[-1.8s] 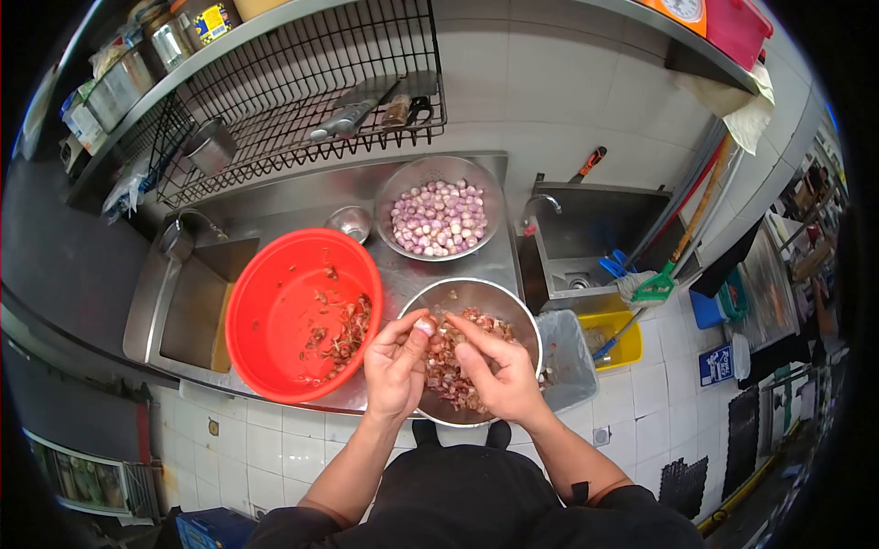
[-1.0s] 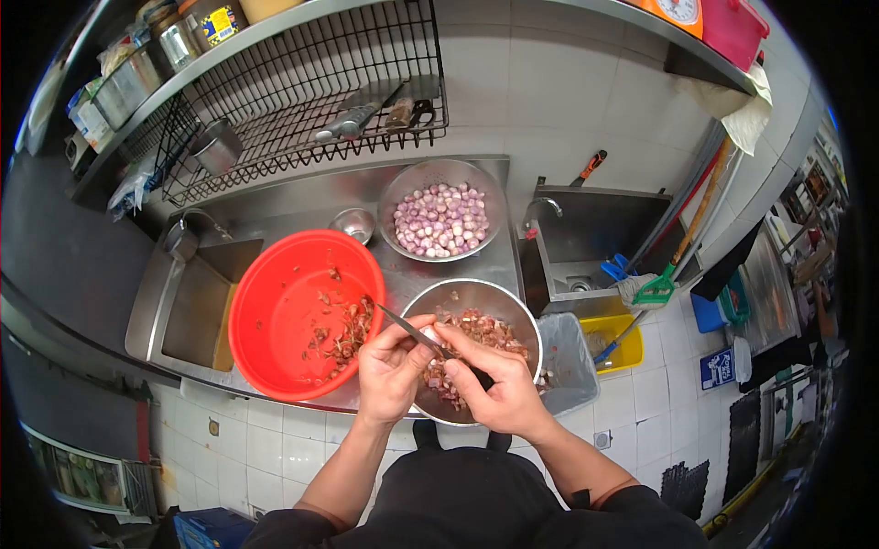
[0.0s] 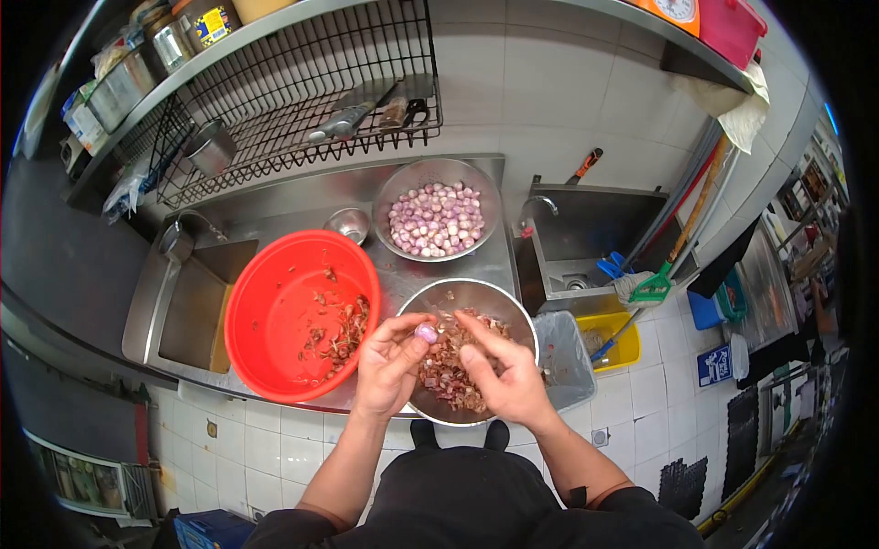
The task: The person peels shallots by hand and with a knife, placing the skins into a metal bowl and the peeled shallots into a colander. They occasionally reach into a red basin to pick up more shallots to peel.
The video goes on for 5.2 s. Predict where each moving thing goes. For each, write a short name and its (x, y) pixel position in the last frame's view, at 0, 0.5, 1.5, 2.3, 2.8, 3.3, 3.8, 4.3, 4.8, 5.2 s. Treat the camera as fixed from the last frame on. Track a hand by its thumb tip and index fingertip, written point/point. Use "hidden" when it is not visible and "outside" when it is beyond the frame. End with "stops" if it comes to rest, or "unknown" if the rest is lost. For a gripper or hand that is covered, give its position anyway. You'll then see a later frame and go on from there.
black-handled knife: (455, 317) (449, 320) (478, 334) (451, 339) (434, 338) (461, 319) (464, 318) (492, 305) (446, 327) (457, 324)
small shallot cluster: hidden hidden hidden (330, 313) (417, 335) (455, 329) (439, 322) (438, 320) (434, 329) (444, 329)
left hand: (418, 338)/(421, 310) (418, 339)/(421, 313) (366, 258)/(365, 255) (329, 316)/(328, 300) (423, 332)/(416, 316) (453, 331)/(446, 321) (428, 323)/(429, 304) (425, 320)/(431, 299) (438, 331)/(432, 314) (442, 335)/(436, 318)
right hand: (466, 347)/(460, 311) (464, 345)/(453, 324) (488, 348)/(493, 348) (459, 351)/(455, 340) (456, 361)/(455, 324) (471, 339)/(466, 310) (478, 318)/(453, 310) (498, 312)/(486, 298) (464, 352)/(464, 317) (462, 341)/(454, 317)

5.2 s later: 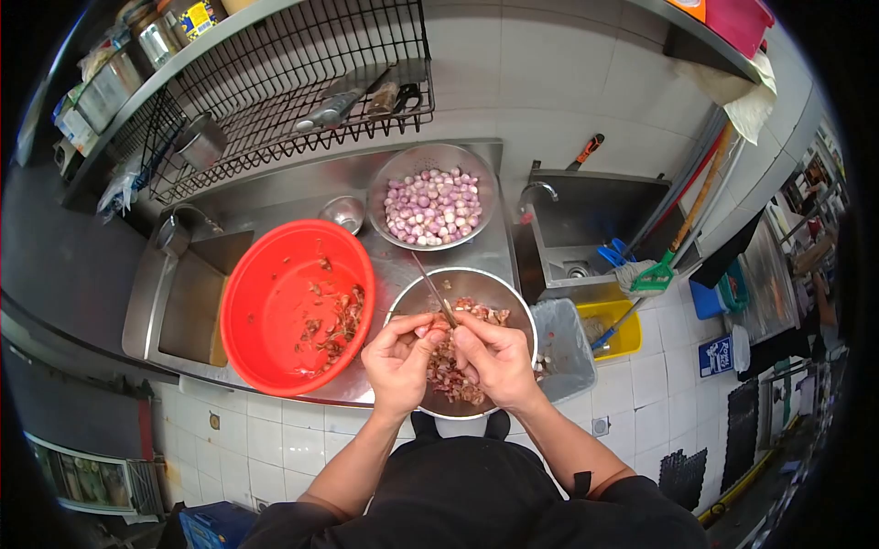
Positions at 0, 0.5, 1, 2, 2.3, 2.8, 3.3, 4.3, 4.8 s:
black-handled knife: (450, 318) (459, 313) (485, 313) (443, 335) (445, 335) (451, 315) (446, 324) (456, 321) (444, 332)
small shallot cluster: (437, 324) (437, 316) (424, 311) (427, 321) (435, 325) (435, 328) (438, 336) (431, 336) (430, 332)
left hand: (435, 330)/(429, 312) (434, 323)/(436, 300) (408, 307)/(425, 297) (420, 318)/(428, 301) (432, 327)/(438, 309) (426, 329)/(434, 307) (431, 342)/(436, 316) (420, 334)/(428, 316) (420, 334)/(423, 309)
right hand: (456, 336)/(448, 310) (472, 319)/(457, 304) (491, 319)/(477, 305) (461, 351)/(457, 317) (462, 346)/(457, 306) (468, 342)/(453, 314) (464, 354)/(451, 321) (471, 344)/(457, 323) (459, 356)/(446, 320)

